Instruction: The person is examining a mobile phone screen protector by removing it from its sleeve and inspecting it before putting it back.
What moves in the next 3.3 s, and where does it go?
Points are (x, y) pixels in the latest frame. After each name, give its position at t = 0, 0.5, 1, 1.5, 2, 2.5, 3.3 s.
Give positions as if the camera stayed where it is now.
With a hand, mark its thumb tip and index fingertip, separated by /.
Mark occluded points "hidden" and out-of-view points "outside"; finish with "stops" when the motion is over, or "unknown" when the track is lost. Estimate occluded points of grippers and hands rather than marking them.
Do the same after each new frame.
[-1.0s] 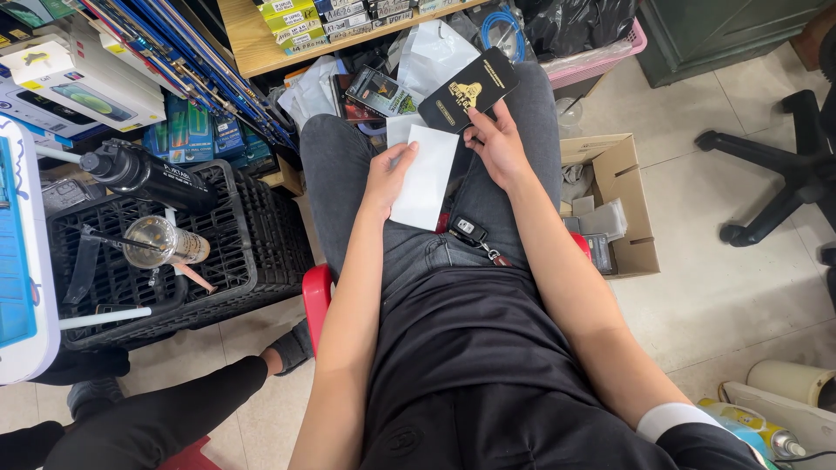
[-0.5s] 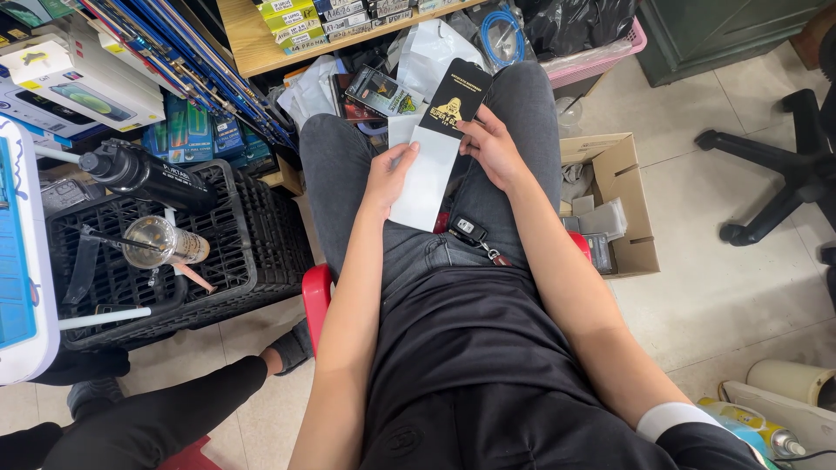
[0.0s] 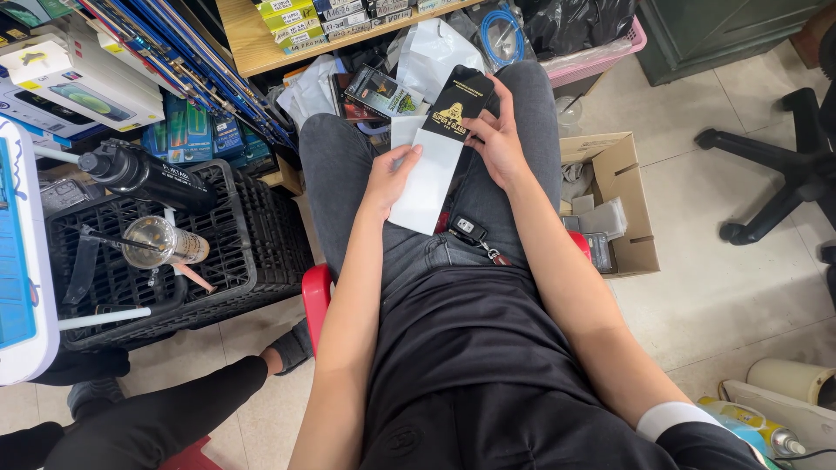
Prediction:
black screen protector with gold logo: (458, 104) (453, 108) (444, 112) (440, 113) (437, 115) (433, 118) (430, 123)
right hand: (463, 121)/(485, 78) (460, 125)/(476, 85) (455, 130)/(462, 92) (451, 133)/(457, 96) (447, 136)/(453, 100) (446, 132)/(448, 106) (440, 142)/(437, 120)

